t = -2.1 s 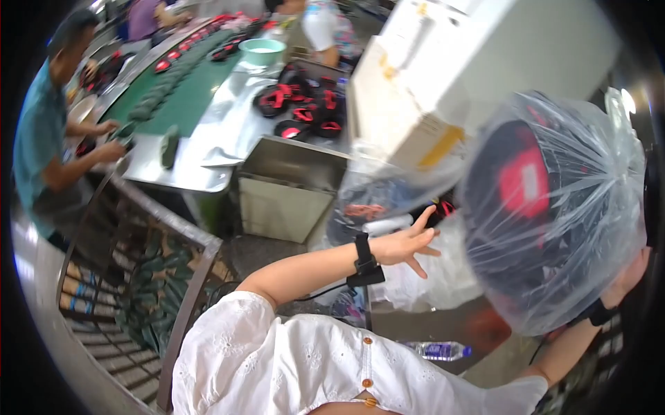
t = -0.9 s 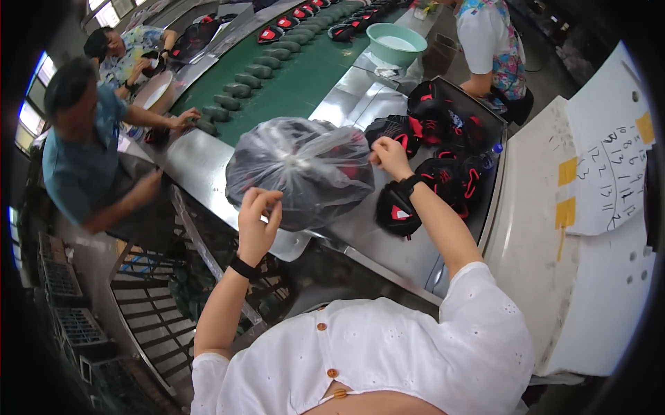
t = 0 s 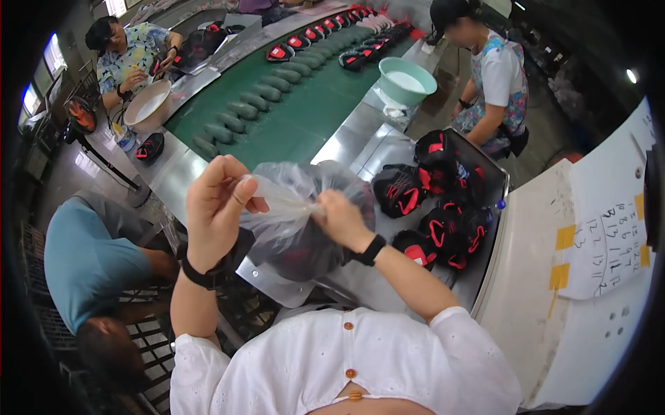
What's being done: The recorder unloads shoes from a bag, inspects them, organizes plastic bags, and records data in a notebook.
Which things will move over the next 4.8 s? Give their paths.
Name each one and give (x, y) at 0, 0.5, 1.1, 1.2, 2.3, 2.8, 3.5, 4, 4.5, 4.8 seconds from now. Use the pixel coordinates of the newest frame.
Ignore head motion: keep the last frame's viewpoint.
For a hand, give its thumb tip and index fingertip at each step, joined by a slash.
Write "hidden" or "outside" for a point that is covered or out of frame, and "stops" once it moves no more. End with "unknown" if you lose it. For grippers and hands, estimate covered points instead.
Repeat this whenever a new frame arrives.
clear plastic bag of shoe uppers: (303, 220) (299, 227) (298, 216) (297, 215) (292, 224) (308, 233) (331, 242) (325, 237) (322, 239) (331, 240)
left hand: (267, 189)/(258, 193) (295, 218)/(289, 207) (286, 227)/(288, 202) (283, 234)/(283, 214) (249, 210)/(248, 189) (250, 199)/(249, 196) (284, 200)/(294, 196) (274, 186)/(276, 182) (238, 262)/(240, 226) (242, 270)/(246, 243)
right hand: (315, 215)/(320, 202) (369, 190)/(374, 185) (326, 223)/(315, 203) (329, 218)/(322, 197) (346, 191)/(330, 173) (364, 185)/(364, 184) (396, 233)/(394, 232) (357, 257)/(361, 223) (340, 265)/(326, 246) (344, 249)/(343, 224)

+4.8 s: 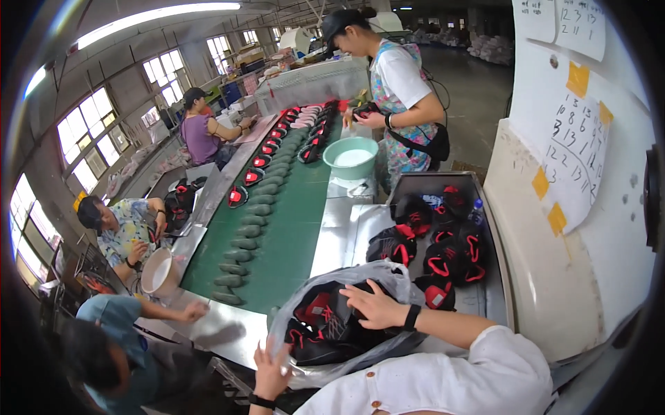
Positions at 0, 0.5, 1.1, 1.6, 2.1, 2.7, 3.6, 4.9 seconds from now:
black and red shoe upper: hidden (373, 312) (379, 289) (380, 302) (357, 285) (383, 313) (380, 304) (449, 275)
black and red shoe upper: hidden hidden hidden hidden hidden (334, 322) (329, 345) (362, 231)
left hand: (292, 372)/(284, 349) (331, 379)/(332, 371) (321, 346)/(318, 325) (361, 315)/(357, 299) (344, 303)/(345, 286) (328, 324)/(325, 307) (340, 315)/(337, 294) (350, 266)/(346, 243)
right hand: (363, 323)/(351, 305) (389, 328)/(373, 312) (395, 271)/(387, 263) (376, 291)/(364, 287) (384, 292)/(378, 264) (398, 295)/(388, 289) (406, 291)/(396, 273) (468, 270)/(446, 266)

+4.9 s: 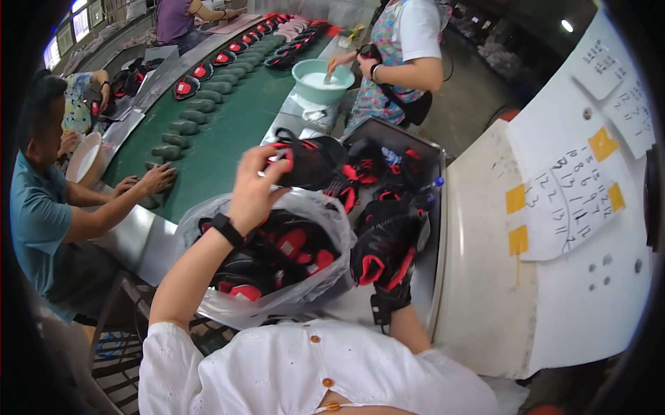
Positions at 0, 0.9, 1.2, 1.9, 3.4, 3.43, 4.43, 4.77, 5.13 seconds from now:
black and red shoe upper: (387, 244) (370, 238) stops
black and red shoe upper: (309, 161) (337, 191) stops
black and red shoe upper: hidden (235, 248) (162, 260) (202, 234) (136, 141) (137, 157) stops
black and red shoe upper: hidden hidden (283, 250) (306, 237) hidden hidden hidden hidden hidden
black and red shoe upper: hidden hidden hidden hidden hidden hidden (279, 237) (297, 249) (393, 215)
left hand: (284, 197)/(289, 169) (208, 261)/(202, 249) (145, 283)/(139, 273) (180, 259)/(184, 250) (152, 152)/(154, 149) (172, 164)/(176, 162) (255, 229)/(255, 221) (262, 246)/(266, 232) (227, 226)/(227, 199)
right hand: (410, 249)/(389, 235) (287, 224)/(287, 212) (276, 261)/(273, 246) (342, 239)/(339, 222) (292, 263)/(287, 252) (294, 258)/(290, 246) (319, 216)/(311, 217) (310, 243)/(312, 224) (404, 212)/(408, 199)

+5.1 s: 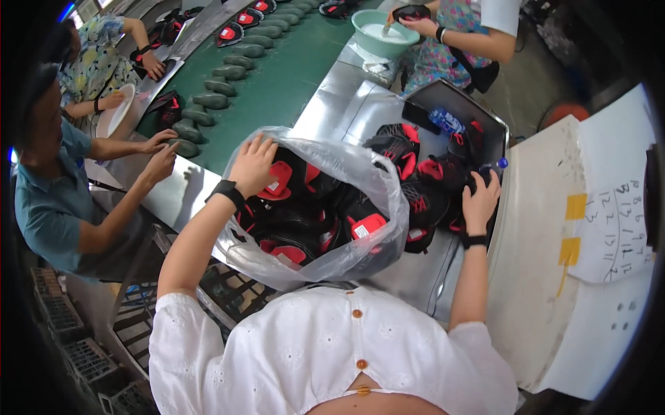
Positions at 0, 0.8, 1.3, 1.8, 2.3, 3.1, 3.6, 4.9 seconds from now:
clear plastic bag of shoe uppers: (312, 211) (313, 209) (312, 225) stops
black and red shoe upper: (279, 176) (320, 184) (317, 176) (318, 190) (332, 199) (190, 126) (155, 98) (166, 108)
black and red shoe upper: hidden hidden hidden (383, 200) (384, 163) hidden hidden hidden
left hand: (274, 178)/(276, 148) (299, 194)/(291, 187) (295, 198)/(295, 179) (292, 192)/(299, 175) (314, 198)/(315, 165) (185, 137)/(184, 136) (146, 105)/(141, 111) (285, 232)/(299, 213)
right hand: (467, 185)/(474, 173) (361, 177)/(362, 160) (346, 173)/(348, 151) (410, 185)/(385, 184) (382, 174)/(362, 165) (341, 201)/(334, 193) (342, 209)/(338, 207) (332, 273)/(322, 260)

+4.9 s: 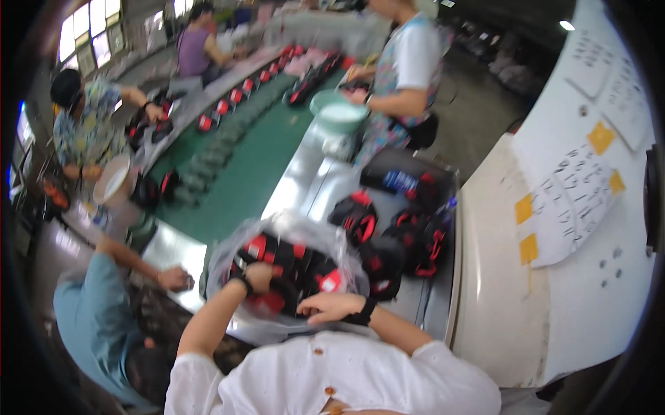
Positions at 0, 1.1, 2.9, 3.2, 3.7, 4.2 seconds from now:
black and red shoe upper: hidden (311, 268) (336, 198) (329, 212) (306, 223) (356, 209)
black and red shoe upper: hidden hidden (266, 238) (272, 249) (262, 263) (277, 259)
black and red shoe upper: hidden hidden hidden hidden (360, 220) (335, 247)
left hand: (269, 291)/(281, 274) (256, 285)/(260, 285) (252, 233)/(250, 226) (266, 252)/(264, 243) (263, 239)/(272, 243) (293, 240)/(290, 237)
right hand: (312, 319)/(303, 308) (338, 249)/(330, 251) (379, 215)/(357, 205) (367, 222)/(347, 215) (395, 227)/(380, 221) (363, 227)/(347, 221)

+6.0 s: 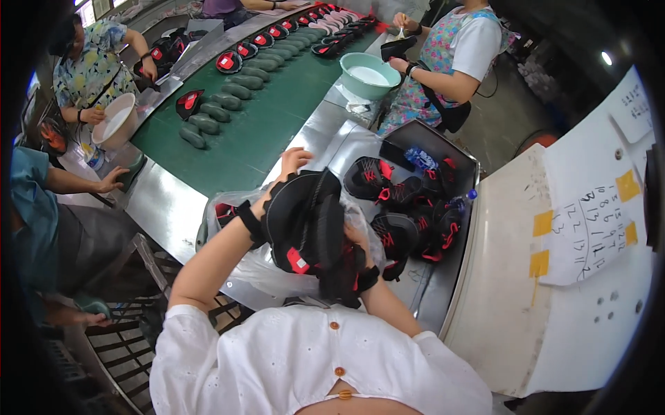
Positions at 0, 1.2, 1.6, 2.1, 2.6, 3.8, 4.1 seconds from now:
black and red shoe upper: (306, 223) (374, 208) (311, 182) (165, 103) (176, 118) stops
black and red shoe upper: hidden hidden hidden hidden (309, 203) (340, 246) (372, 240)
black and red shoe upper: hidden (229, 212) (229, 212) (229, 212) (229, 212) (285, 217) (302, 215)
left hand: (318, 192)/(319, 179) (311, 158)/(308, 159) (326, 202)/(316, 168) (169, 122)/(154, 133) (247, 232)/(247, 210) (274, 239)/(270, 212) (291, 246)/(289, 212)
right hand: (343, 231)/(328, 219) (403, 236)/(392, 228) (365, 205)/(369, 197) (327, 232)/(323, 227) (319, 202)/(325, 183) (381, 239)/(352, 230) (410, 254)/(393, 238)

